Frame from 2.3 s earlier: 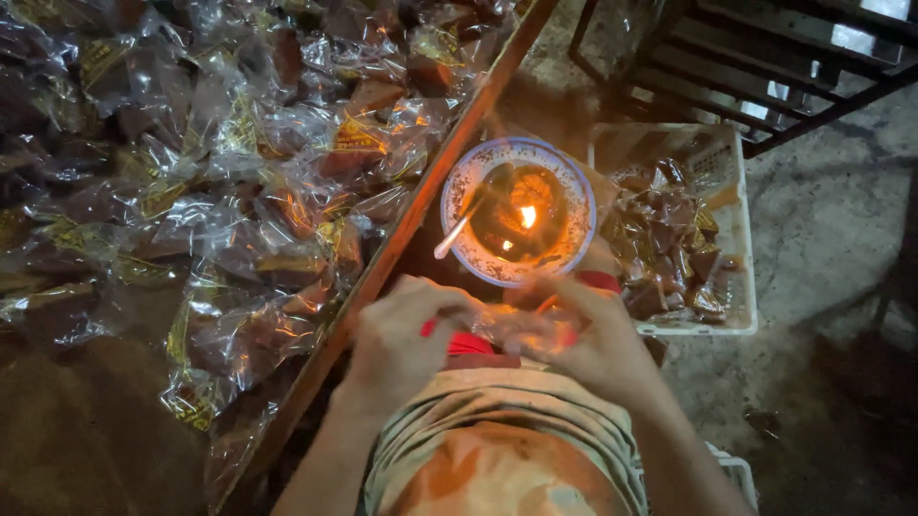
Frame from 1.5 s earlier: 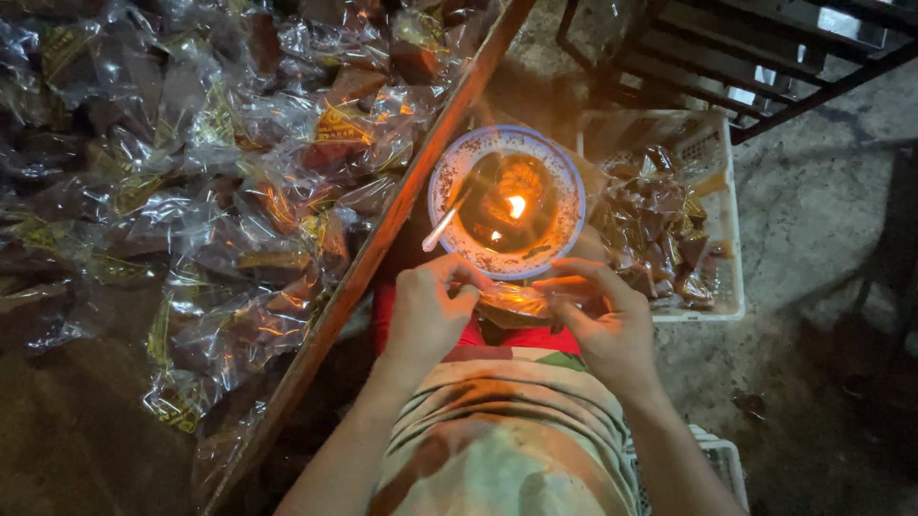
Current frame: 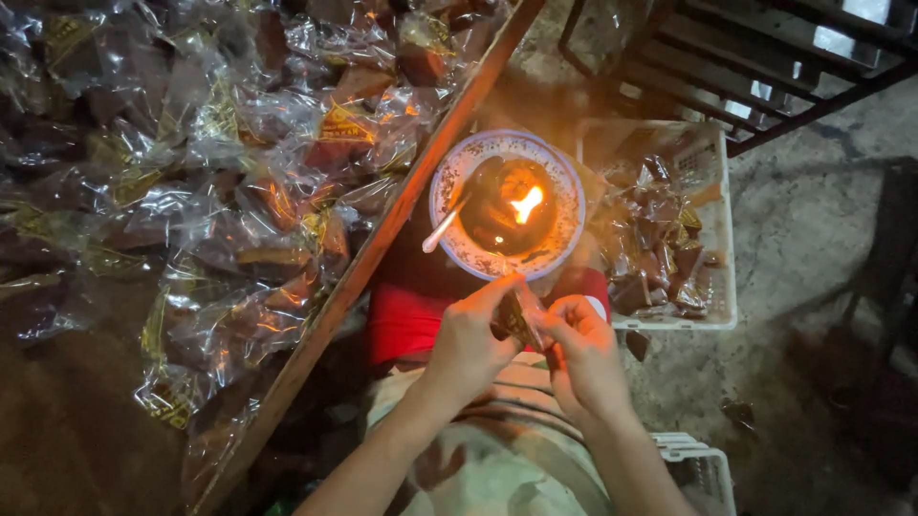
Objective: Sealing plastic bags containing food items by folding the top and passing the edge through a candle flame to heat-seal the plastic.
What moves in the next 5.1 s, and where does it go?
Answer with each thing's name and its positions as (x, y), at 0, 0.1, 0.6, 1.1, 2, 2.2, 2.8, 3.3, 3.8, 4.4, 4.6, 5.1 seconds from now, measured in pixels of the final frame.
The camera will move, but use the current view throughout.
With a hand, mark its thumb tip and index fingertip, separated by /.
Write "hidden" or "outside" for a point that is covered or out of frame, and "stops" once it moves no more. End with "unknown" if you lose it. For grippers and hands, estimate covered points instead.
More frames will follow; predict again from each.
clear plastic bag with brown food: (519, 317) (529, 328) (702, 273) (702, 273) (702, 273) (702, 273) hidden hidden hidden hidden hidden hidden
clear plastic bag with brown food: (340, 139) (340, 139) (340, 139) (215, 114) (529, 341) (555, 404) (584, 330) (544, 335) (528, 323) (547, 314) (511, 291) (502, 280)
left hand: (532, 323)/(524, 286) (516, 336)/(532, 277) (349, 146)/(310, 76) (213, 122)/(164, 114) (540, 310)/(535, 302) (476, 262)/(489, 254) (503, 309)/(506, 311) (516, 338)/(522, 337) (518, 320)/(521, 311) (559, 328)/(560, 282) (537, 284)/(523, 312) (522, 258)/(517, 262)
right hand: (530, 311)/(547, 324) (523, 312)/(531, 309) (716, 310)/(675, 305) (631, 305)/(621, 298) (531, 357)/(561, 356) (555, 425)/(580, 443) (615, 300)/(629, 303) (611, 286)/(623, 273) (560, 327)/(549, 326) (577, 298)/(573, 290) (614, 277)/(595, 278) (607, 301)/(598, 287)

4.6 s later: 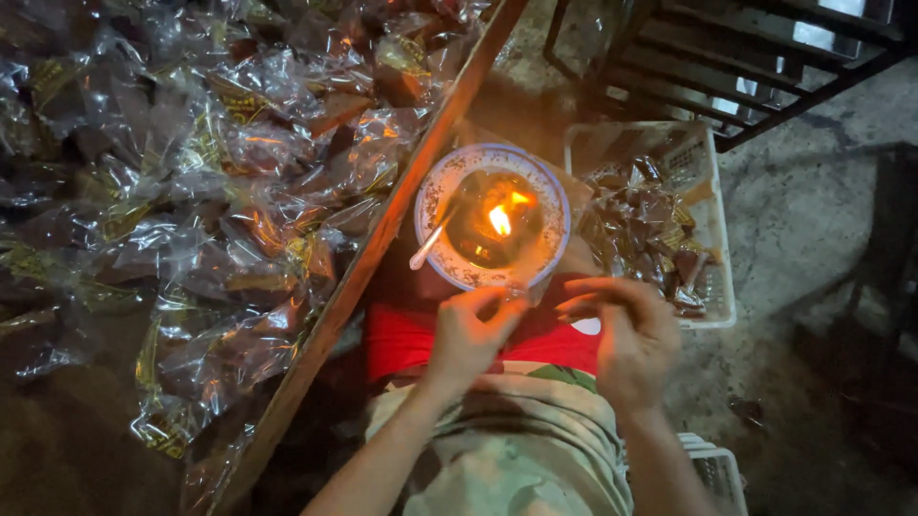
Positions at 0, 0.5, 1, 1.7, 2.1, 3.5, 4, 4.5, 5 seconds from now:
clear plastic bag with brown food: (502, 304) (494, 293) (515, 339) (626, 290) hidden hidden hidden hidden hidden
clear plastic bag with brown food: (373, 146) (373, 146) (373, 146) (381, 146) (494, 317) (523, 338) (527, 315) (515, 314) (497, 284)
left hand: (525, 298)/(513, 326) (510, 272)/(506, 276) (522, 377)/(526, 323) (371, 164)/(364, 165) (469, 303)/(468, 296) (514, 357)/(510, 340) (500, 316)/(496, 316) (504, 323)/(509, 300) (517, 272)/(502, 322)
right hand: (600, 290)/(580, 291) (596, 312)/(586, 298) (534, 320)/(543, 341) (645, 311)/(617, 311) (508, 368)/(540, 282) (543, 320)/(552, 326) (582, 318)/(555, 324) (545, 312)/(559, 337) (635, 307)/(656, 332)

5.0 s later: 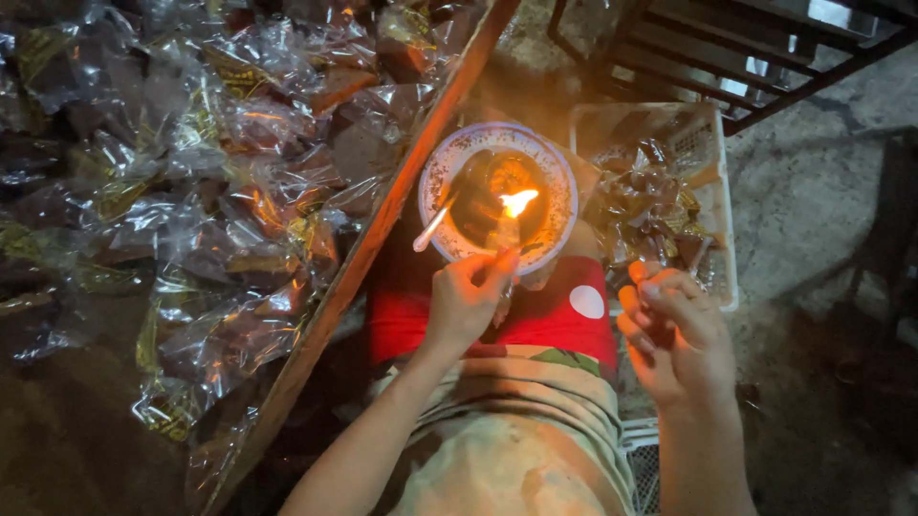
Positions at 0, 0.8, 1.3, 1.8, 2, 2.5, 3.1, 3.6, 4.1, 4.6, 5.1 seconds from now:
clear plastic bag with brown food: (502, 265) (520, 313) (594, 306) (649, 258) (649, 258) hidden hidden hidden hidden hidden hidden
clear plastic bag with brown food: (306, 172) (306, 172) (306, 172) (310, 176) (232, 117) (483, 310) (491, 295) (492, 325) (494, 317) (507, 315) (508, 323)
left hand: (523, 252)/(508, 304) (535, 337)/(528, 292) (471, 280)/(489, 230) (322, 196)/(313, 171) (265, 113)/(227, 80) (486, 305)/(485, 296) (477, 287)/(482, 280) (499, 280)/(502, 272) (498, 292)/(508, 294) (510, 331)/(483, 269) (518, 317)/(484, 262)
right hand: (643, 287)/(665, 312) (542, 291)/(543, 304) (607, 276)/(587, 287) (640, 284)/(614, 286) (633, 286)/(612, 288) (518, 296)/(523, 321) (508, 311)/(513, 283) (498, 323)/(486, 317) (502, 333)/(499, 335) (554, 336)/(566, 264) (502, 356)/(536, 312)

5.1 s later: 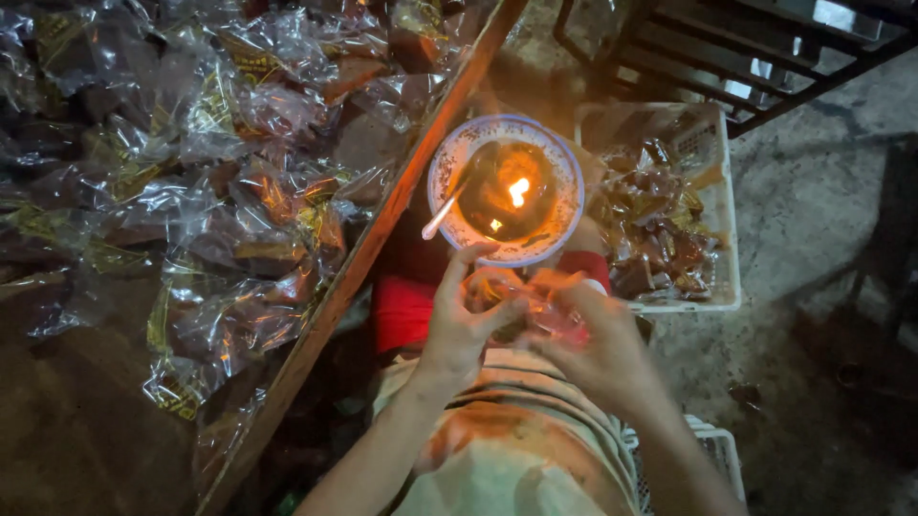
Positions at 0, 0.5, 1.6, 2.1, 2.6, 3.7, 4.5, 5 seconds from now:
clear plastic bag with brown food: (516, 304) (536, 349) (552, 294) (528, 300) (550, 287) (535, 270) (649, 277) (678, 265)
clear plastic bag with brown food: (397, 102) (397, 102) (397, 102) (397, 102) (397, 102) (397, 102) (397, 102) (378, 99)
left hand: (525, 301)/(493, 247) (540, 364)/(549, 334) (525, 306)/(514, 276) (502, 279)/(489, 287) (548, 296)/(537, 270) (548, 266)/(535, 282) (474, 184)/(477, 142) (342, 69)/(348, 74)
right hand: (509, 338)/(544, 296) (555, 333)/(547, 329) (621, 267)/(637, 252) (568, 291)/(575, 309) (574, 287)/(598, 288) (541, 254)/(546, 248) (668, 285)/(686, 290) (636, 307)/(641, 303)

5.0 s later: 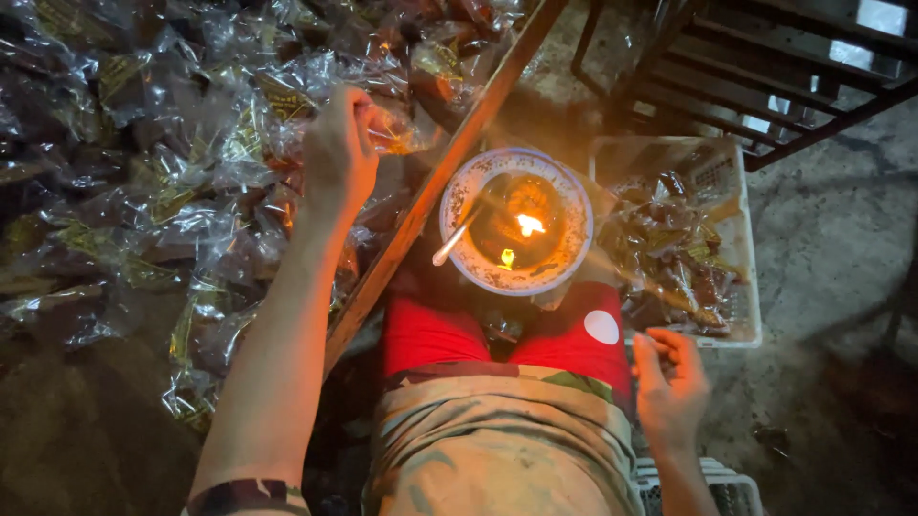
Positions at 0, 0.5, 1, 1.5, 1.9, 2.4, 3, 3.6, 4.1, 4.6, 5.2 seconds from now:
clear plastic bag with brown food: (394, 133) (539, 305) (549, 355) (546, 335) (538, 319) (530, 324) (516, 287) (544, 323) (589, 309) hidden hidden
left hand: (363, 106)/(368, 111) (519, 301)/(508, 250) (547, 353)/(555, 323) (512, 346)/(533, 316) (516, 328)/(519, 319) (530, 346)/(521, 308) (524, 272)/(535, 293) (553, 341)/(560, 332) (557, 334)/(562, 261) (364, 138)/(361, 100) (329, 141)/(345, 141)
right hand: (643, 339)/(649, 335) (524, 328)/(533, 321) (570, 324)/(577, 330) (578, 330)/(598, 319) (551, 334)/(562, 311) (562, 331)/(587, 354) (621, 336)/(635, 345) (564, 318)/(566, 328) (598, 335)/(595, 304) (653, 343)/(627, 337) (630, 342)/(612, 336)

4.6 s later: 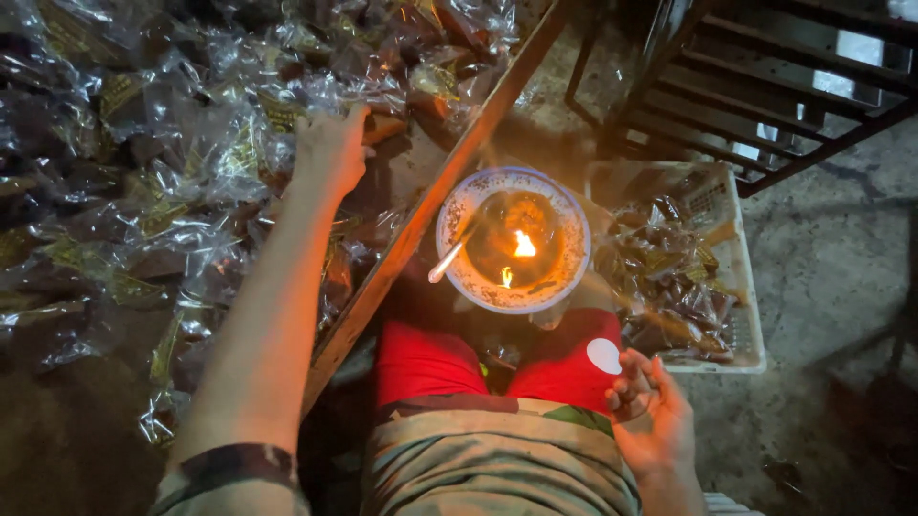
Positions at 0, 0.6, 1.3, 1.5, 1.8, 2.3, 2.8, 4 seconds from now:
clear plastic bag with reddish-brown food: (380, 128) (362, 130) (352, 120) stops
clear plastic bag with brown food: hidden hidden hidden (287, 129) (224, 126) (547, 350) (519, 362) (541, 347)
left hand: (364, 153)/(362, 117) (330, 156)/(345, 157) (349, 190)/(343, 142) (321, 161)/(321, 127) (266, 148)/(183, 89) (524, 365)/(522, 318) (518, 346)/(504, 346) (512, 336)/(503, 340)
right hand: (659, 361)/(631, 355) (634, 360)/(616, 354) (627, 370)/(614, 362) (633, 380)/(619, 373) (608, 371)/(608, 354) (561, 363)/(561, 361) (598, 358)/(581, 312) (583, 339)/(592, 353)

